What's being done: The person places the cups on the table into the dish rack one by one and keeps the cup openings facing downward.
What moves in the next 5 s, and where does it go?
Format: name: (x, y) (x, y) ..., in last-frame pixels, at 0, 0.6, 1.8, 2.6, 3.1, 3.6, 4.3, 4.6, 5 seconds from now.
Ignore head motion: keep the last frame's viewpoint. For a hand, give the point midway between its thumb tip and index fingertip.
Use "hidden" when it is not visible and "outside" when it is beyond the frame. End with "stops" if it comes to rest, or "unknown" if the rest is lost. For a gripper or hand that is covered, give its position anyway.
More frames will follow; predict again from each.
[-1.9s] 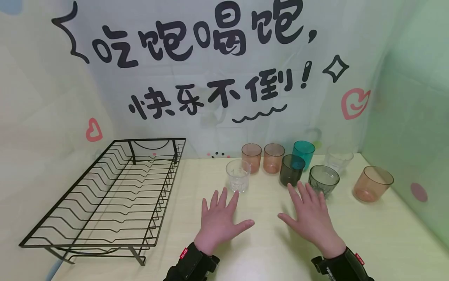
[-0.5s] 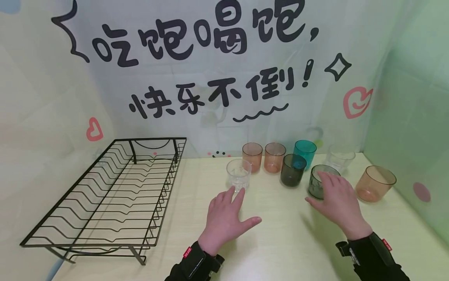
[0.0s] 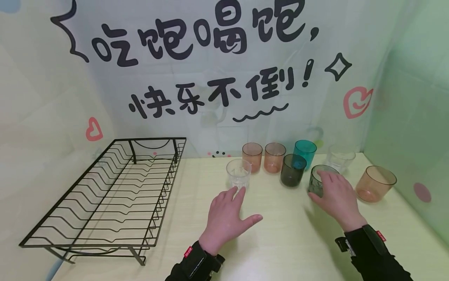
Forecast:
smoky gray translucent cup: (322, 180) (324, 180) (299, 185) (282, 185) (274, 185) (269, 182) (263, 182) stops
right hand: (308, 181) (310, 183) (294, 188) (281, 190) (275, 190) (274, 187) (270, 186) stops

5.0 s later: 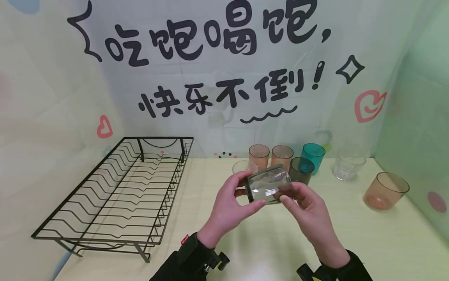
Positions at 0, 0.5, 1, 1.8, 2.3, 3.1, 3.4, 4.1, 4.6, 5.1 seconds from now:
smoky gray translucent cup: (269, 185) (265, 184) (243, 174) (206, 156) (180, 150) (148, 144) (144, 145) (140, 151) (138, 156) (137, 154)
left hand: (255, 184) (252, 183) (229, 175) (193, 159) (170, 150) (142, 141) (140, 143) (136, 151) (134, 155) (134, 151)
right hand: (275, 189) (279, 187) (297, 185) (318, 183) (328, 185) (339, 188) (340, 188) (344, 187) (345, 189) (343, 191)

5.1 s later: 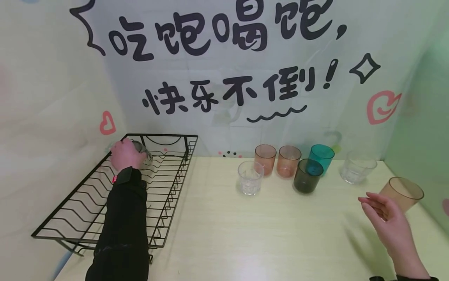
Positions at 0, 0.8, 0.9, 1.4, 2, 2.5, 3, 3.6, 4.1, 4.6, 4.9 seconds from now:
smoky gray translucent cup: (140, 152) (147, 148) (150, 148) (152, 149) (155, 149) (153, 149) (148, 146) (142, 146) stops
left hand: (137, 149) (138, 149) (139, 149) (150, 147) (151, 146) (150, 147) (145, 145) (140, 149) (137, 146) (142, 140) (155, 143)

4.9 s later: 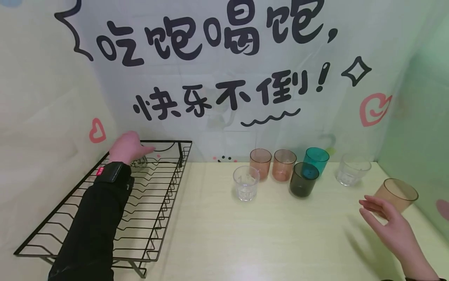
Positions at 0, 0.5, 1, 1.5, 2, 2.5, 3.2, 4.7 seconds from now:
large peach translucent cup: (394, 196) (394, 196) (394, 196) (394, 196) (394, 196) (391, 198) (391, 198) (338, 181)
left hand: (147, 149) (172, 150) (187, 159) (200, 168) (208, 175) (215, 181) (218, 186) (224, 182)
right hand: (353, 201) (355, 198) (357, 198) (365, 193) (372, 191) (373, 191) (377, 196) (332, 187)

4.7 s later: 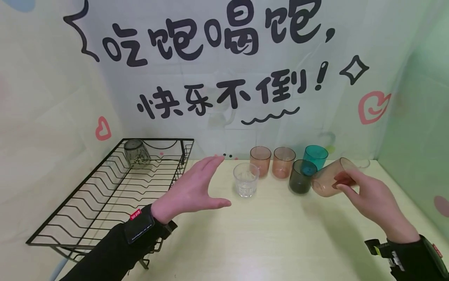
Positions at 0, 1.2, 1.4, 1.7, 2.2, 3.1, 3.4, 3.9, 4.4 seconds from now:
large peach translucent cup: (335, 177) (301, 162) (292, 163) (282, 160) (271, 163) (261, 168) (257, 167) (243, 160) (228, 160)
left hand: (224, 178) (235, 173) (237, 171) (240, 168) (247, 167) (249, 166) (245, 165) (230, 159) (217, 160)
right hand: (329, 183) (305, 170) (297, 170) (288, 169) (277, 171) (268, 176) (270, 175) (281, 175) (296, 178)

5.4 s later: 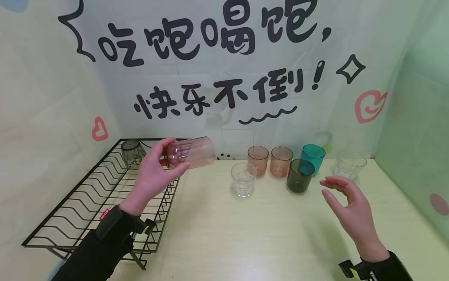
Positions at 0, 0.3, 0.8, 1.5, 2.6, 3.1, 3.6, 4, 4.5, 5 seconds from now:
large peach translucent cup: (189, 153) (182, 151) (167, 147) (160, 145) (164, 149) (166, 152) (168, 152) (168, 152) (171, 150) (171, 150)
left hand: (181, 152) (174, 148) (160, 144) (154, 142) (163, 149) (166, 150) (166, 150) (165, 149) (169, 143) (169, 142)
right hand: (317, 183) (323, 184) (332, 187) (342, 187) (344, 189) (342, 187) (338, 178) (335, 178) stops

